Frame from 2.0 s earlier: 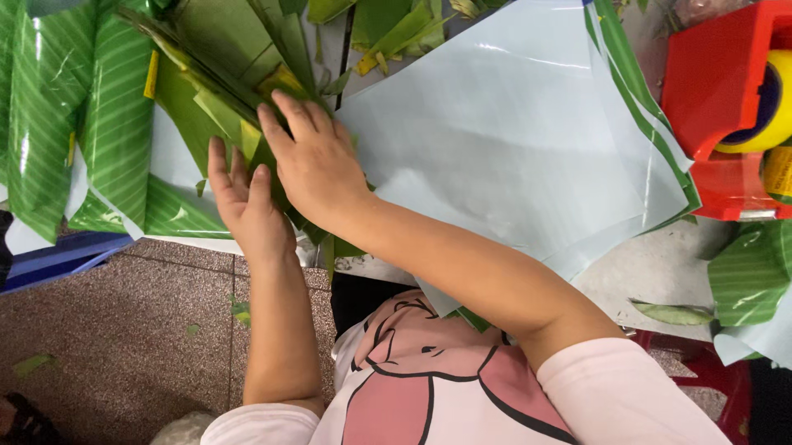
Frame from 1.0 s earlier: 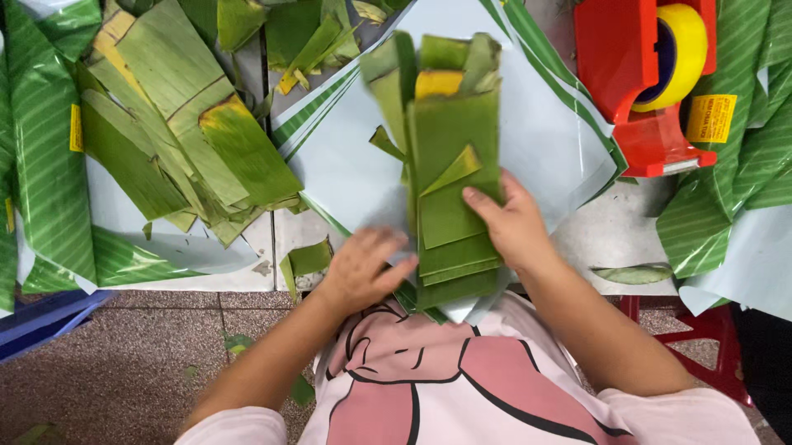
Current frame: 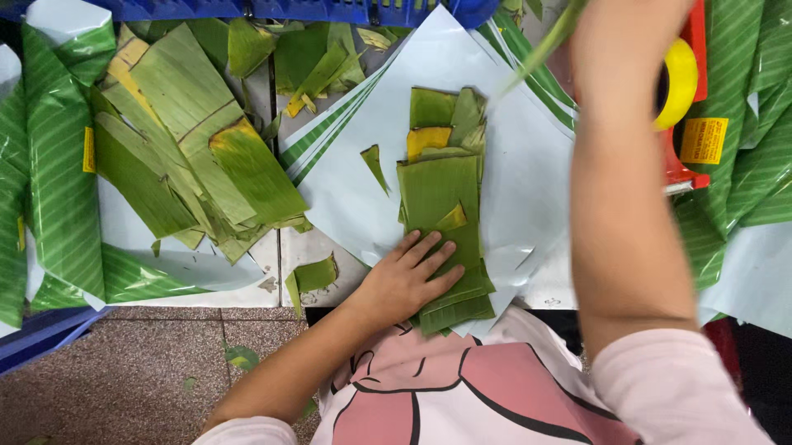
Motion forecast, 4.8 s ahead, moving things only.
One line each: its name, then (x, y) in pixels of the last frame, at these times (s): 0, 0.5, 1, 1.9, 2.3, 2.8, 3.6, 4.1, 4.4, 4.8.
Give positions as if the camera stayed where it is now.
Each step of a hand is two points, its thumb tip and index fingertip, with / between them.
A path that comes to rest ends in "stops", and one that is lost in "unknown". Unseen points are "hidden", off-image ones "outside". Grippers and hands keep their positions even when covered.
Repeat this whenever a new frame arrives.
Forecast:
stack of green banana leaf pieces: (443, 208) (442, 215) (444, 219) (433, 189) (438, 130) (433, 137) (437, 119) hidden hidden hidden
green striped wrapper sheet with white back: (452, 173) (452, 173) (452, 173) (458, 172) (451, 174) (450, 198) (446, 170) (441, 138) (468, 270) (458, 172)
pink meat in clear plastic: hidden hidden (650, 89) (425, 242) hidden hidden hidden hidden hidden hidden
left hand: (435, 288)/(460, 268) (431, 291)/(455, 272) (424, 294)/(446, 276) (421, 275)/(429, 265) (444, 182)/(427, 139) (425, 218)/(427, 194) (440, 195)/(442, 143) (432, 133)/(447, 107) (454, 239)/(475, 210) (432, 276)/(444, 228)

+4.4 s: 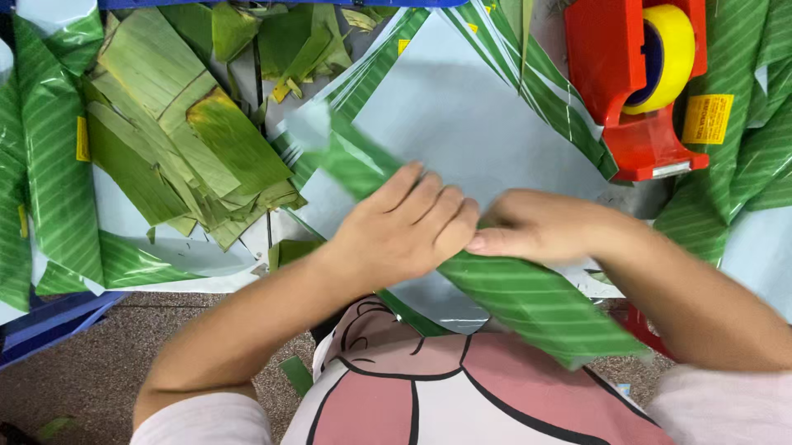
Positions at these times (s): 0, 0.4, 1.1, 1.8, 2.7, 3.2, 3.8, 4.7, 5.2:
green striped wrapper sheet with white back: (464, 253) (453, 155) (459, 151) (368, 170) (11, 197) stops
stack of banana leaf pieces with yellow patch: (196, 109) (196, 109) (196, 109) (196, 109) (201, 105) (186, 118) (479, 175) (470, 182) (429, 187)
long pale banana leaf strip: hidden hidden hidden hidden hidden hidden (190, 104) (134, 105) (457, 97)
left hand: (449, 222)/(469, 193) (428, 260)/(440, 212) (444, 242)/(427, 153) (363, 240)/(333, 180) (240, 135)/(172, 115) (230, 149)/(115, 95) (269, 171)/(221, 142) (145, 156)/(140, 152) (389, 213)/(403, 196)
right hand: (472, 247)/(489, 245) (674, 130)/(678, 136) (621, 219)/(625, 213) (452, 262)/(458, 242) (437, 244)/(437, 193) (423, 228)/(423, 176) (484, 188)/(476, 176) (485, 199)/(475, 182) (436, 213)/(430, 193)

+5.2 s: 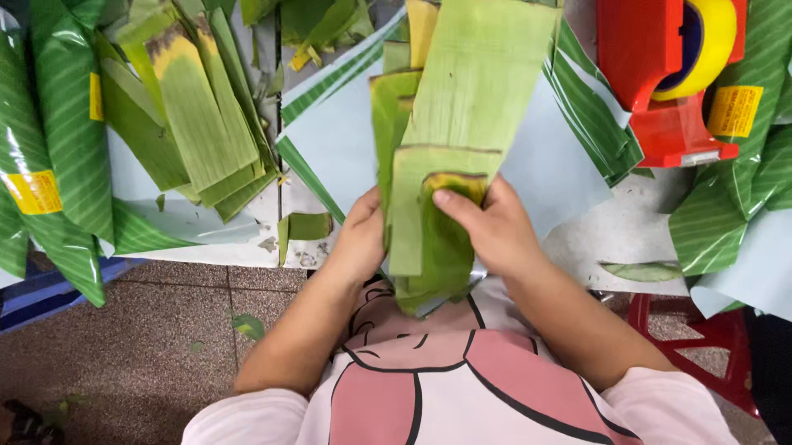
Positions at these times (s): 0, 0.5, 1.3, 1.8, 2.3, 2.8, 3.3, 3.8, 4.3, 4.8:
green striped wrapper sheet with white back: (452, 155) (438, 143) (450, 156) (450, 156) (450, 156) (453, 151) (452, 156) (453, 154) (451, 165) (449, 170)
stack of banana leaf pieces with yellow patch: (443, 167) (495, 155) (436, 186) (436, 191) (438, 189) (442, 165) (440, 175) (450, 170) (456, 117) (445, 124)
long pale banana leaf strip: (476, 80) (506, 78) (449, 125) (449, 136) (452, 134) (452, 134) (449, 143) (465, 148) (462, 118) (458, 126)
pink meat in clear plastic: hidden hidden hidden hidden (633, 36) (443, 206) (448, 228) (444, 218) hidden hidden
left hand: (398, 197)/(414, 180) (410, 292)/(418, 283) (408, 263)/(444, 249) (411, 267)/(440, 246) (412, 268)/(439, 251) (419, 237)/(436, 210) (415, 273)/(427, 253) (423, 255)/(441, 227) (438, 173)/(435, 149) (434, 198)/(436, 165)
right hand: (446, 200)/(442, 179) (503, 171)/(506, 133) (440, 204)/(460, 155) outside (547, 109)/(574, 27) (474, 257)/(455, 192) (450, 183)/(471, 143) (477, 257)/(475, 202) (462, 203)/(465, 174) (454, 206)/(463, 159)

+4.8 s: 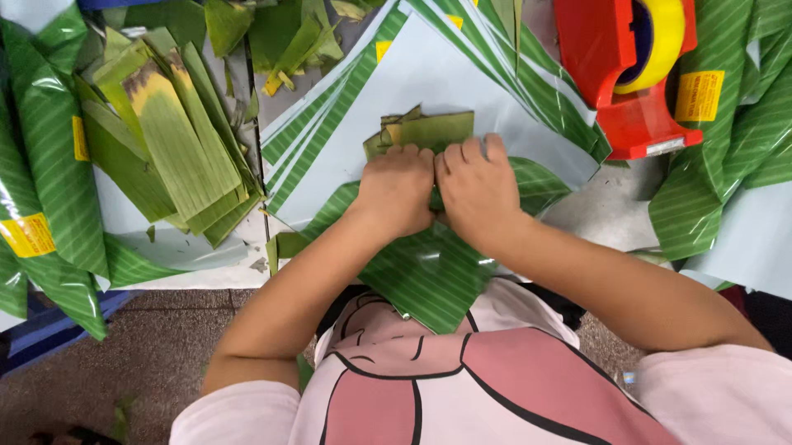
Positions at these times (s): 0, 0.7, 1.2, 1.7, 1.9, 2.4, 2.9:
green striped wrapper sheet with white back: (436, 173) (430, 157) (439, 125) (532, 276) (554, 219) (482, 139) (476, 136)
left hand: (423, 202)/(422, 170) (422, 151)/(421, 130) (430, 137)/(442, 99) (442, 257)/(459, 215) (431, 288)/(434, 211) (438, 246)/(445, 192) (446, 258)/(426, 170)
right hand: (443, 209)/(447, 162) (440, 197)/(453, 151) (439, 166)/(464, 132) (607, 186)/(600, 185) (700, 128)/(695, 124) (650, 180)/(660, 186) (468, 239)/(484, 239)

